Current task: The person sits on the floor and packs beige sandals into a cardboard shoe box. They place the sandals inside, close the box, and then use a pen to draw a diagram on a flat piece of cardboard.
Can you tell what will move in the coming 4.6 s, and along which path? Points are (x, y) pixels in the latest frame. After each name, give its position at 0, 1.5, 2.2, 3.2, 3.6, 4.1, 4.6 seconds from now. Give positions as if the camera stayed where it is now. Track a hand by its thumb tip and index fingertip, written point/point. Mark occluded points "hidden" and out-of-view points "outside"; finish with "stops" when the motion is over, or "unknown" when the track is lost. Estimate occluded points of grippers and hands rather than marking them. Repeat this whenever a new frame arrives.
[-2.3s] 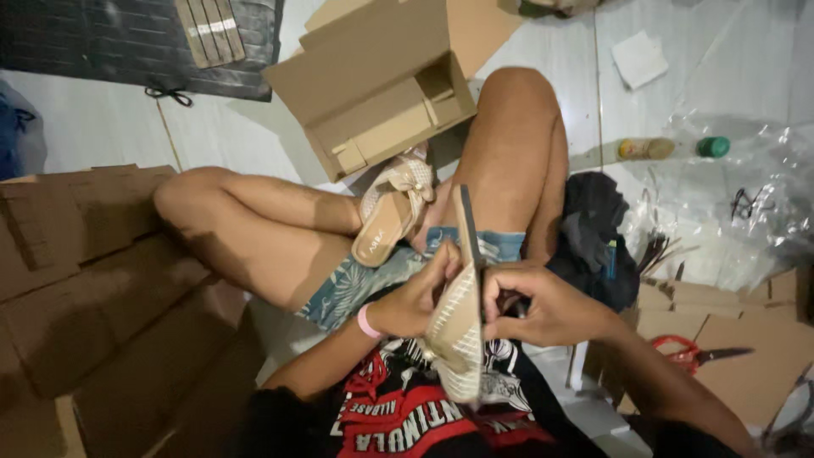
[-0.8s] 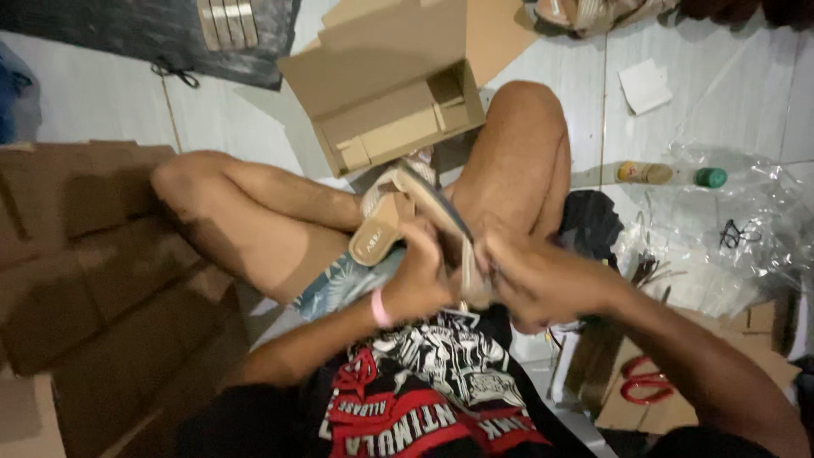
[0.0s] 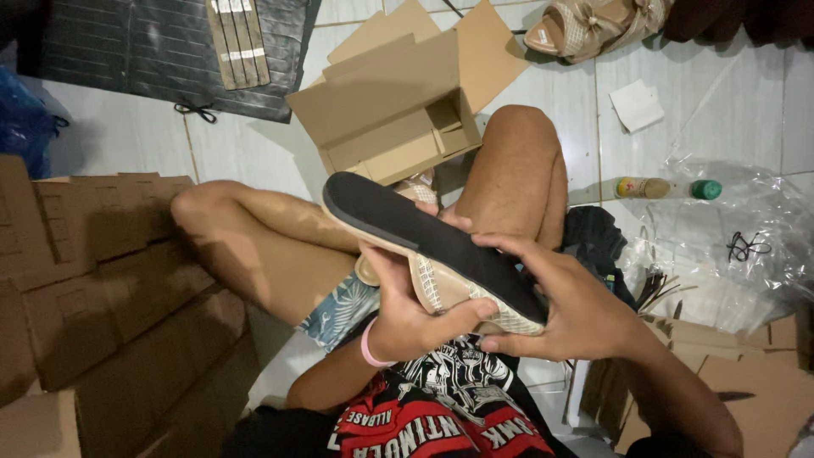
beige sandal with bow: (435, 254) (509, 229) (493, 239) (457, 212) (440, 201) (545, 181) (544, 203)
beige sandal with bow: (410, 197) (410, 197) (410, 197) hidden hidden (397, 222) (408, 224)
left hand: (483, 306)/(395, 209) (439, 276)/(430, 203) (363, 281)/(385, 261) (350, 261)/(363, 238) (331, 236)/(335, 200) (397, 264)/(362, 212) (394, 284)/(362, 233)
right hand: (487, 349)/(479, 241) (596, 208)/(596, 187) (604, 200)/(600, 164) (586, 201)/(583, 135) (535, 166)/(544, 152) (622, 182)/(631, 175) (606, 204)/(608, 186)

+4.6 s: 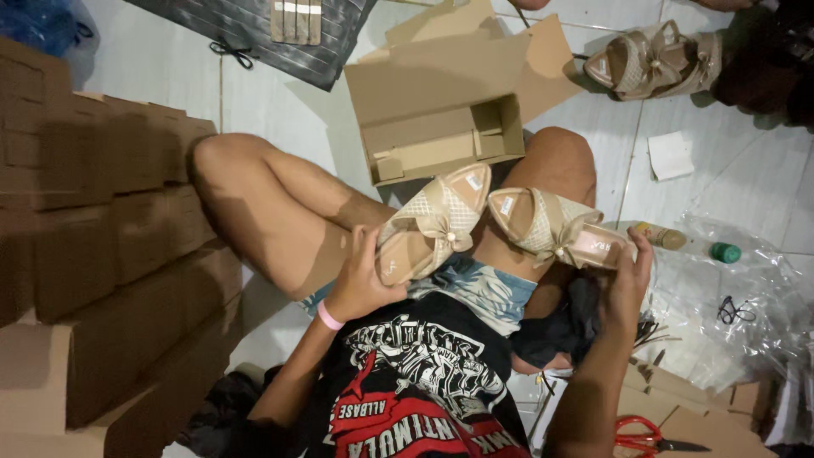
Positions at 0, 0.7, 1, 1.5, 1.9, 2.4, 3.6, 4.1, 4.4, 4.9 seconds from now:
beige sandal with bow: (562, 232) (558, 226) (564, 235) (580, 255) (599, 261) (601, 206) (458, 163) (452, 127) (452, 126) (446, 124)
beige sandal with bow: (435, 225) (446, 215) (425, 206) (396, 180) (456, 134) (445, 131) (418, 123) hidden hidden hidden
cardboard shoe box: (440, 125) (440, 125) (440, 125) (440, 125) (440, 125) (440, 125) (440, 125) (440, 125) (440, 125) (441, 102)
left hand: (405, 281)/(385, 223) (410, 273)/(389, 215) (407, 270)/(378, 212) (438, 256)/(399, 209) (416, 167)/(436, 135) (392, 136)/(396, 106) (404, 204)/(403, 145) (425, 147)/(426, 95) (430, 145)/(420, 103) (418, 138)/(395, 89)
right hand: (624, 247)/(629, 230) (611, 246)/(611, 231) (627, 260)/(635, 244) (662, 278)/(670, 257) (675, 287)/(677, 267) (649, 261)/(650, 237) (546, 177)/(544, 171) (501, 121)/(507, 105) (505, 120)/(509, 109) (507, 113)/(519, 101)

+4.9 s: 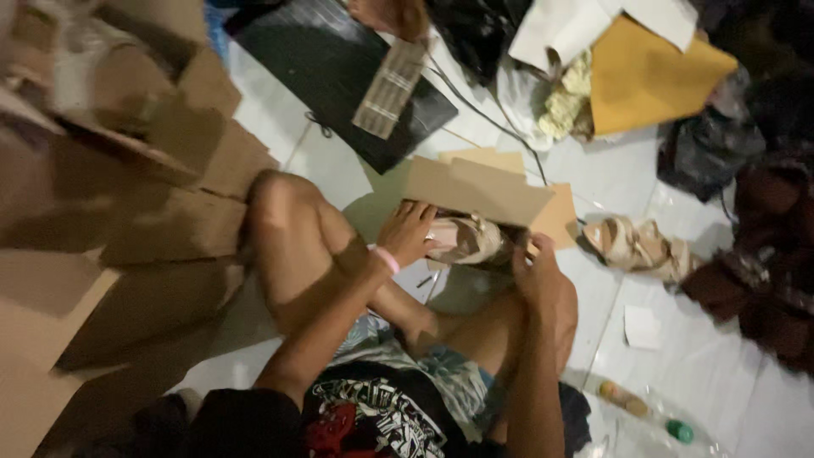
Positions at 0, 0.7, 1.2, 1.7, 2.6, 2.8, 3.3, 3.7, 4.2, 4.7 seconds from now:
beige sandal with bow: (466, 239) (326, 265) outside outside hidden hidden hidden hidden hidden hidden
cardboard shoe box: (473, 223) (327, 258) outside outside stops
cardboard shoe box: (549, 206) (549, 206) (549, 206) (549, 206) (487, 210) (491, 211) (483, 216) (459, 228) (458, 228) (459, 234)
left hand: (439, 242)/(435, 200) (257, 312)/(144, 276) (87, 356)/outside (333, 275)/(317, 268) (438, 261)/(446, 253) (430, 267)/(434, 252) (413, 289)/(407, 261) (418, 214)/(421, 181) (413, 216)/(416, 212) (419, 224)/(419, 214)
right hand: (517, 249)/(527, 243) (434, 309)/(436, 299) (264, 353)/(252, 325) (403, 422)/(387, 394) (395, 421)/(392, 411) (425, 346)/(435, 328) (492, 267)/(501, 251) (464, 233)/(485, 231) (503, 249)/(510, 236) (490, 242)/(486, 244)

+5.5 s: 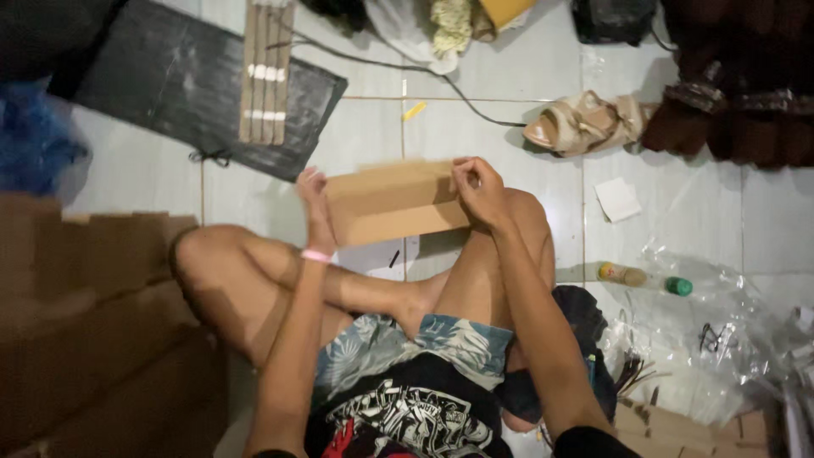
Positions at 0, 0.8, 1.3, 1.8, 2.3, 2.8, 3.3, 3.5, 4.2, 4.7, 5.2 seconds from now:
cardboard shoe box: (394, 204) (389, 180) stops
beige sandal with bow: (613, 121) (624, 118) (574, 12) (330, 247) (308, 319) (305, 329) (311, 328) (312, 326) (310, 326) (383, 195) (368, 210)
beige sandal with bow: (562, 127) (565, 126) (524, 104) (439, 284) (439, 354) (439, 365) (443, 366) (442, 369) (436, 370) (458, 293) (453, 305)
left hand: (325, 180)/(314, 160) (276, 214)/(269, 201) (321, 220)/(294, 204) (363, 287)/(324, 189) (296, 370)/(299, 219) (296, 385)/(300, 232) (318, 384)/(309, 229) (319, 383)/(306, 228) (319, 383)/(307, 232) (397, 313)/(351, 224) (404, 343)/(330, 225)
right hand: (448, 176)/(456, 169) (554, 110)/(551, 109) (512, 147)/(517, 134) (502, 267)/(488, 258) (507, 310)/(500, 312) (496, 322)/(505, 321) (503, 327)/(513, 317) (498, 327)/(512, 314) (488, 329)/(508, 322) (461, 289)/(454, 294) (453, 314)/(449, 339)

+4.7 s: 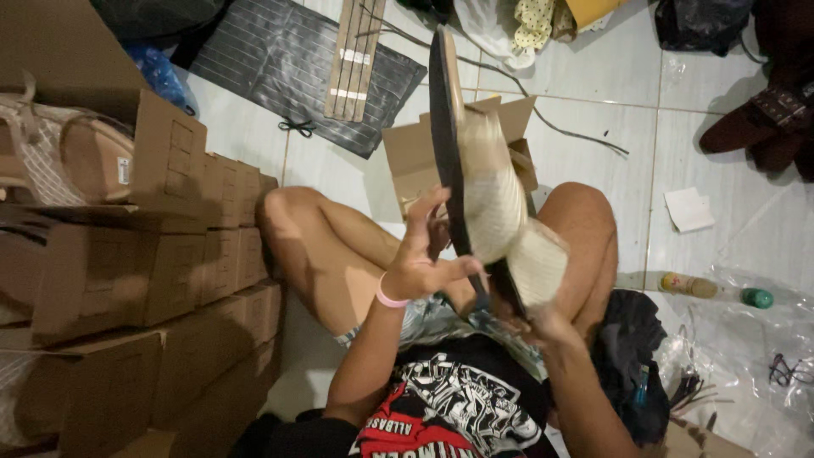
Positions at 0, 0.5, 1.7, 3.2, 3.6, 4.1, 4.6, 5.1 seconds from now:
beige sandal with bow: (471, 165) (455, 177) (462, 175) (462, 250) (467, 238) (433, 236) (432, 235) (460, 220)
beige sandal with bow: (529, 270) (526, 279) (528, 287) (571, 339) (578, 314) (543, 294) (540, 280) (660, 309)
left hand: (473, 276)/(440, 188) (482, 300)/(425, 183) (475, 291)/(426, 180) (444, 225)/(416, 159) (420, 205)/(401, 171) (382, 210)/(375, 190) (376, 213)/(360, 194) (386, 210)/(371, 193)
right hand: (522, 277)/(513, 282) (512, 300)/(504, 325) (521, 303)/(496, 298) (634, 325)/(622, 317) (652, 333)/(636, 307) (707, 346)/(609, 273) (640, 303)/(631, 266) (732, 326)/(732, 297)

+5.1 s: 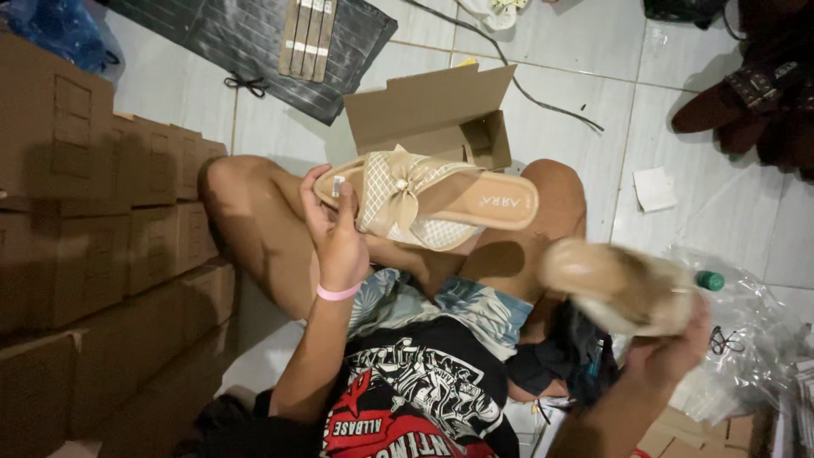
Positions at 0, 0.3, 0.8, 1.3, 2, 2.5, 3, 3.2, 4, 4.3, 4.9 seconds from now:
cardboard shoe box: (430, 121) (430, 121) (430, 121) (430, 121) (430, 121) (430, 121) (430, 121) (430, 121) (432, 123) (439, 122) (296, 227)
beige sandal with bow: (426, 200) (440, 210) (446, 227) (459, 225) (474, 232) (455, 186) (433, 151) (437, 152) hidden hidden hidden
beige sandal with bow: (619, 290) (516, 303) (510, 302) (510, 302) (510, 302) (510, 302) (513, 303) (512, 288) (440, 149) (445, 142) (288, 270)
left hand: (345, 187)/(328, 167) (357, 192)/(339, 169) (375, 211)/(355, 188) (392, 213)/(374, 191) (388, 197)/(411, 191) (375, 177)/(389, 166) (374, 188)/(382, 175) (386, 179)/(389, 162) (386, 174)/(393, 172) (398, 159)/(390, 141) (214, 310)/(120, 288)
right hand: (684, 308)/(687, 279) (601, 285)/(617, 262) (562, 207)/(550, 186) (556, 211)/(556, 191) (551, 217)/(560, 198) (628, 236)/(630, 224) (593, 281)/(574, 270) (598, 268)/(576, 258) (480, 160)/(480, 145) (499, 119)/(509, 112) (418, 280)/(421, 235)

